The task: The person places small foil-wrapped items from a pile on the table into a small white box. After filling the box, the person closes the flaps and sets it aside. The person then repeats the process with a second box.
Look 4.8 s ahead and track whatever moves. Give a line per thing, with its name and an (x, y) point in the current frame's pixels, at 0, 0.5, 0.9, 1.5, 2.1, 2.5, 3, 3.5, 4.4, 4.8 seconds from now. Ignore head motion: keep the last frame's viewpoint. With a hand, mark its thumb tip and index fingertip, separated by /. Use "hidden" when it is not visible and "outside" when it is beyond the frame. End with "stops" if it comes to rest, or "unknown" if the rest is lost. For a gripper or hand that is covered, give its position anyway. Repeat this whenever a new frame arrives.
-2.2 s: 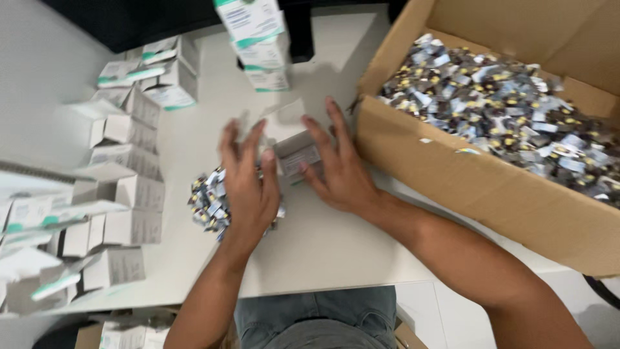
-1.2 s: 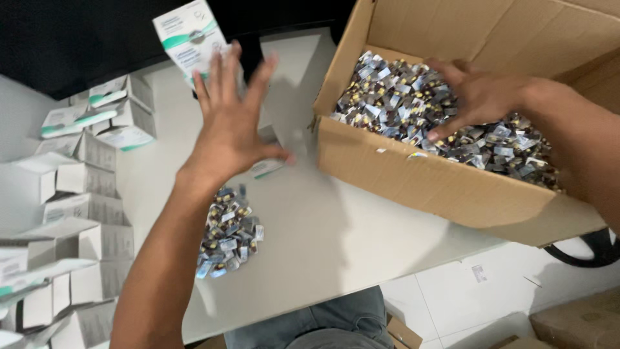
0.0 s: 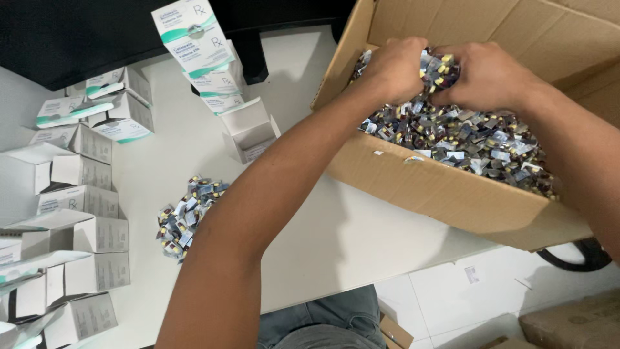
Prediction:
small open white medicine box: (252, 136) (252, 136) (252, 136) (252, 136) (252, 136) (252, 136) (252, 136) (252, 138) (242, 164) (245, 156)
pile of foil-wrapped capsules: (189, 215) (189, 215) (189, 215) (189, 215) (187, 241) (167, 249) (148, 258) (92, 274) stops
large handful of foil-wrapped capsules: (438, 71) (351, 45) (195, 181) (193, 213) hidden hidden hidden hidden hidden hidden
left hand: (417, 80)/(423, 58) (338, 74)/(335, 60) (196, 194)/(192, 172) (187, 224)/(180, 207) (162, 264)/(162, 252) (217, 287)/(136, 253) (231, 278)/(145, 237) (229, 146)/(205, 119) (191, 165)/(186, 160) (201, 165)/(199, 159)
right hand: (432, 103)/(428, 67) (356, 93)/(363, 65) (209, 202)/(203, 184) (210, 231)/(178, 200) (238, 281)/(225, 198) (213, 262)/(209, 188) (230, 274)/(204, 196) (246, 234)/(232, 195) (254, 176)/(248, 146) (255, 167)/(248, 136)

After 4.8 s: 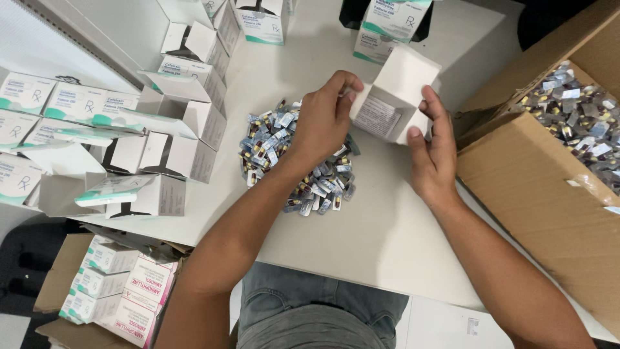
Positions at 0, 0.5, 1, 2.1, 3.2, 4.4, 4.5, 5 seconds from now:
small open white medicine box: (389, 109) (391, 113) (380, 115) (387, 116) (378, 127) (388, 130) (389, 127) (391, 133)
small bunch of foil-wrapped capsules: hidden hidden hidden hidden (322, 98) (356, 97) (356, 100) (363, 104)
left hand: (356, 93)/(356, 85) (402, 153)/(365, 86) (393, 142)/(356, 89) (320, 139)/(325, 130) (315, 87)/(332, 79) (382, 95)/(375, 81) (384, 95)/(373, 88) (393, 96)/(386, 80)
right hand: (410, 128)/(424, 92) (410, 128)/(414, 102) (404, 134)/(414, 120) (383, 146)/(418, 105) (378, 153)/(407, 113) (378, 153)/(410, 114) (378, 151)/(412, 114) (376, 155)/(405, 117)

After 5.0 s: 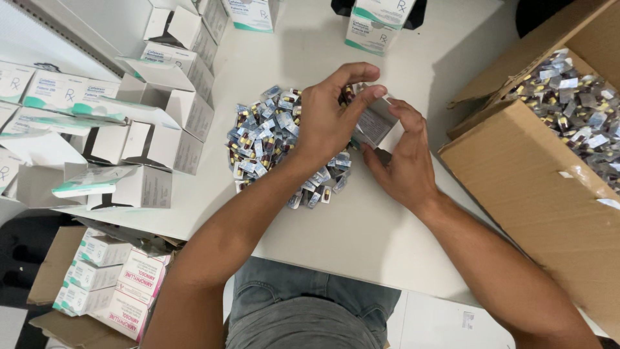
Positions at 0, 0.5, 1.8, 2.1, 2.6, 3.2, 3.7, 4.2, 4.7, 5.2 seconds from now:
small open white medicine box: (380, 124) (382, 122) (375, 121) (377, 120) (396, 104) (392, 110) (377, 135) (378, 136) (380, 137) (387, 114)
small bunch of foil-wrapped capsules: hidden hidden hidden hidden hidden (347, 118) (362, 104) (365, 106) (367, 116) hidden
left hand: (380, 85)/(374, 68) (371, 71)/(371, 75) (348, 52)/(364, 57) (365, 83)/(375, 55) (344, 168)/(348, 114) (357, 129)/(358, 120) (374, 106)/(372, 90) (374, 110)/(376, 96) (380, 124)/(377, 103) (353, 223)/(379, 175)
right hand: (366, 147)/(394, 107) (366, 147)/(394, 106) (366, 148)/(395, 104) (367, 146)/(396, 105) (386, 132)/(425, 97) (380, 139)/(419, 108) (361, 155)/(394, 117) (361, 155)/(396, 116) (361, 156)/(396, 117) (380, 139)/(416, 105)

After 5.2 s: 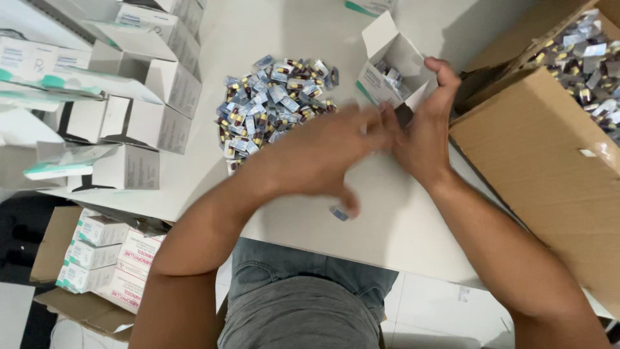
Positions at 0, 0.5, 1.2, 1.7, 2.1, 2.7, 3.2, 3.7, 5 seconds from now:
small open white medicine box: (394, 76) (401, 71) (400, 64) (395, 65) (399, 62) (379, 79) (374, 88) (375, 91) (398, 64)
small bunch of foil-wrapped capsules: hidden hidden hidden hidden (343, 90) (354, 54) (368, 56) (366, 70) hidden
left hand: (354, 197)/(383, 145) (365, 161)/(375, 144) (361, 187)/(361, 187) (345, 132)/(350, 120) (355, 101)/(355, 95) (369, 56)/(367, 45) (369, 55)/(370, 41) (370, 58)/(374, 33) (363, 158)/(367, 130)
right hand: (386, 105)/(429, 65) (389, 98)/(436, 63) (388, 95)/(437, 58) (385, 96)/(432, 54) (384, 97)/(432, 57) (369, 112)/(401, 68) (364, 117)/(397, 70) (360, 119)/(392, 70) (389, 96)/(431, 61)

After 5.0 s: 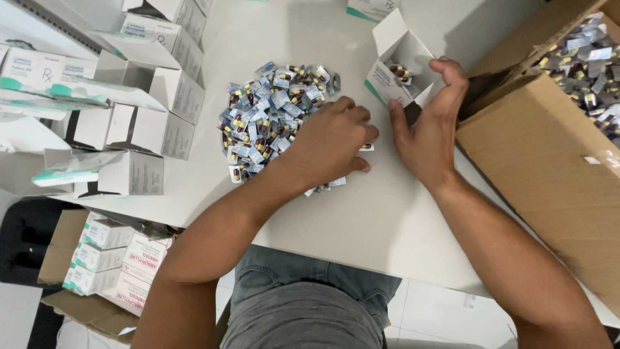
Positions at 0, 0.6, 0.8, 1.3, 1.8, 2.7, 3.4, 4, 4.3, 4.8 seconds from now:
small open white medicine box: (402, 71) (394, 72) (383, 82) (378, 95) (375, 97) (376, 93) (392, 77) (386, 77) (385, 80) (378, 92)
small bunch of foil-wrapped capsules: hidden (370, 124) (368, 75) (367, 69) (370, 65) (358, 73) hidden hidden hidden hidden
left hand: (368, 165)/(372, 137) (360, 120)/(369, 118) (362, 82)/(369, 66) (363, 83)/(364, 68) (367, 85)/(367, 71) (364, 60)/(359, 49) (333, 185)/(351, 142) (346, 137)/(347, 136) (351, 133)/(350, 132) (365, 85)/(366, 63)
right hand: (394, 103)/(435, 68) (390, 102)/(428, 69) (377, 115)/(407, 74) (367, 125)/(396, 82) (366, 124)/(392, 73) (365, 126)/(368, 93) (389, 110)/(427, 71) (387, 110)/(422, 73) (385, 112)/(419, 72) (373, 122)/(395, 79)

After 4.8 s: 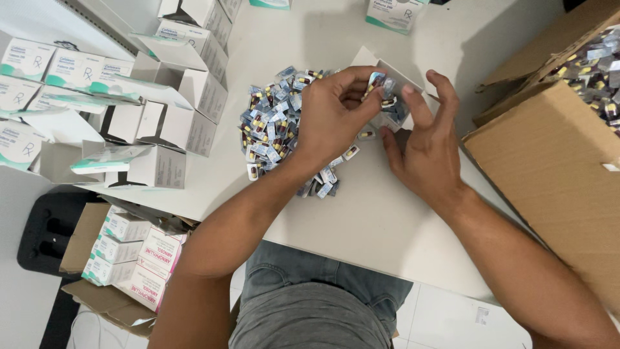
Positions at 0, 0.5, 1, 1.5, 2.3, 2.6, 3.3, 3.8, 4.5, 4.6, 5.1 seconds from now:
small open white medicine box: (393, 99) (394, 96) (394, 95) (396, 98) (412, 86) (412, 87) (412, 81) (410, 81) (398, 98) (405, 96) (407, 86)
left hand: (381, 92)/(383, 72) (386, 92)/(380, 77) (382, 86)/(385, 68) (387, 95)/(399, 48) (352, 144)/(358, 139) (353, 133)/(355, 131) (382, 157)/(388, 142) (383, 129)/(387, 114) (393, 101)/(394, 61) (402, 115)/(404, 78) (385, 190)/(390, 189)
right hand: (387, 128)/(410, 87) (388, 129)/(405, 83) (387, 128)/(409, 79) (388, 129)/(419, 77) (411, 116)/(449, 75) (409, 117)/(446, 74) (409, 114)/(444, 68) (407, 117)/(438, 69) (392, 129)/(421, 81) (399, 127)/(432, 80) (408, 117)/(442, 82)

